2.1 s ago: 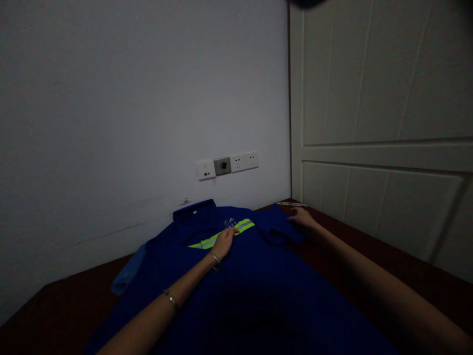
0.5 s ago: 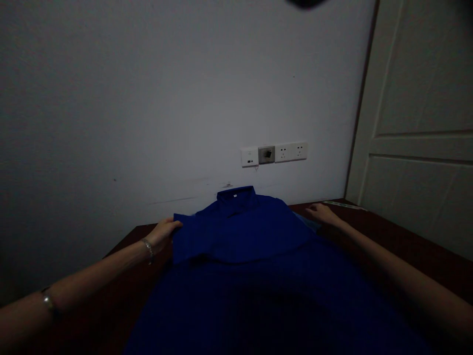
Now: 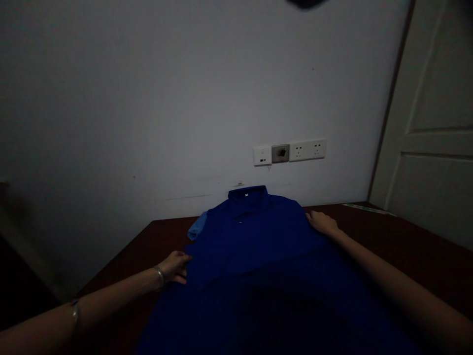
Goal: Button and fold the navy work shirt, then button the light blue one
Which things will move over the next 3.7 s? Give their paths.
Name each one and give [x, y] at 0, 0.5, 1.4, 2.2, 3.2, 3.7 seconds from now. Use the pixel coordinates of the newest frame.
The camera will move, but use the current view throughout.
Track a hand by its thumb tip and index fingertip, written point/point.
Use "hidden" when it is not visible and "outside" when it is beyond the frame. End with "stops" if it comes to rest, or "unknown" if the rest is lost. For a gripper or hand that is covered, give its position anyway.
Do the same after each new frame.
navy work shirt: [262, 271] [260, 265] [259, 265] [264, 275] [268, 292] [268, 292]
left hand: [198, 255]/[190, 259] [193, 262]/[190, 266] [196, 266]/[192, 280] [200, 291]/[188, 283] [202, 300]/[211, 278] [201, 304]/[209, 279]
right hand: [306, 215]/[311, 219] [308, 215]/[311, 218] [308, 217]/[312, 222] [315, 225]/[319, 228] [247, 328]/[234, 295] [249, 328]/[236, 302]

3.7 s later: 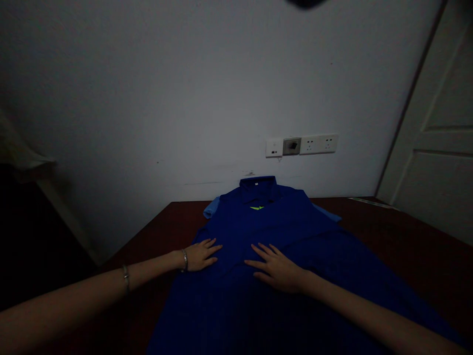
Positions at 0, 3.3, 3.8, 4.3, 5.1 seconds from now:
navy work shirt: [272, 258] [264, 228] [264, 227] [262, 224] [264, 222]
right hand: [256, 277]/[245, 261] [314, 189]/[314, 190] [312, 193]/[314, 194] [311, 185]/[311, 187] [319, 195]/[321, 193]

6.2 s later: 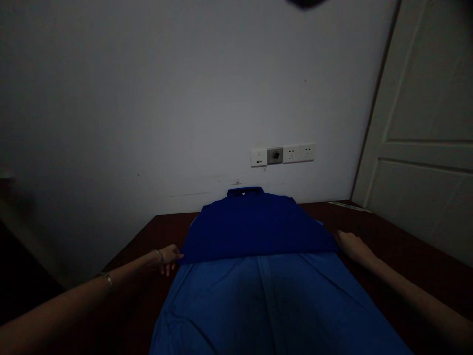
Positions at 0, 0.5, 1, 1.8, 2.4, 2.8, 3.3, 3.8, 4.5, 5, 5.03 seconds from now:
navy work shirt: [253, 229] [253, 228] [253, 226] [248, 226] [247, 226] [248, 226] [250, 226] [249, 223] [249, 212] stops
left hand: [186, 257]/[178, 260] [179, 252]/[176, 254] [200, 214]/[200, 208] [214, 206]/[219, 202] [218, 209]/[222, 204] [219, 210]/[220, 202] [221, 209]/[222, 202] [219, 200]/[218, 199] [216, 184]/[212, 187] [211, 177]/[209, 180] [211, 177]/[209, 180]

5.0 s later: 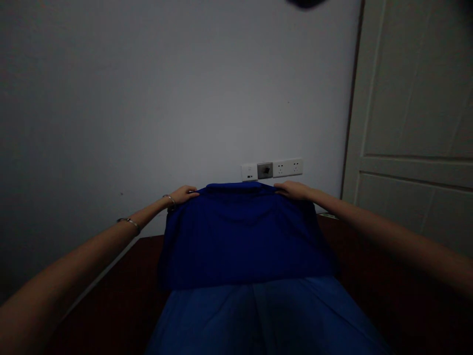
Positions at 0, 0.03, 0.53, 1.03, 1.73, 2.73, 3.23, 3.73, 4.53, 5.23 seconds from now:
navy work shirt: [244, 235] [244, 234] [238, 217] [302, 228] [418, 276] [451, 306] [368, 264] stops
left hand: [200, 195]/[198, 198] [200, 195]/[198, 198] [192, 183]/[190, 185] [225, 166]/[225, 164] [321, 176]/[319, 178] [359, 217]/[370, 210] [343, 226]/[350, 223] [326, 216]/[325, 211] [297, 224]/[294, 217] [232, 250]/[230, 238]
right hand: [276, 193]/[275, 192] [276, 193]/[275, 192] [275, 182]/[272, 182] [316, 178]/[317, 179] outside/[461, 241] outside [428, 331]/[388, 289] [422, 339]/[385, 293] [383, 304]/[379, 302] [269, 263]/[265, 249]

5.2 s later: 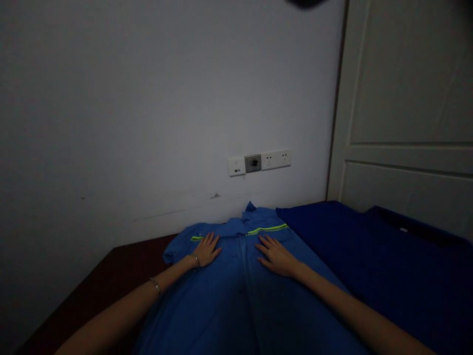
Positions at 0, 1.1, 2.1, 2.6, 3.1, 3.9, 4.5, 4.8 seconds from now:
left hand: [222, 249]/[220, 237] [220, 247]/[220, 237] [225, 214]/[225, 215] [223, 225]/[226, 216] [228, 236]/[229, 232] [230, 235]/[231, 233] [230, 234]/[230, 236] [229, 225]/[230, 224]
right hand: [260, 260]/[255, 245] [251, 261]/[249, 248] [253, 261]/[250, 248] [253, 260]/[250, 248] [244, 231]/[246, 231] [245, 234]/[247, 236] [246, 229]/[247, 231] [245, 220]/[242, 221]

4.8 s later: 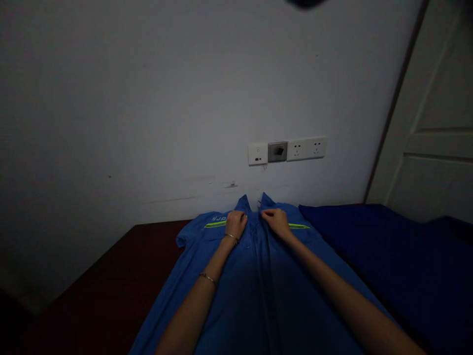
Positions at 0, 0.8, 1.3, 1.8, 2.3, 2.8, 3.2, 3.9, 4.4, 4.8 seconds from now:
left hand: [245, 217]/[246, 216] [254, 224]/[257, 222] [254, 223]/[257, 222] [253, 222]/[256, 222] [251, 224]/[254, 219] [251, 224]/[253, 219] [252, 224]/[252, 219] [252, 224]/[250, 220] stops
right hand: [263, 213]/[259, 214] [261, 217]/[259, 218] [261, 219]/[259, 221] [260, 220]/[258, 222] [261, 221]/[257, 221] [261, 222]/[256, 221] [259, 222]/[255, 221] stops

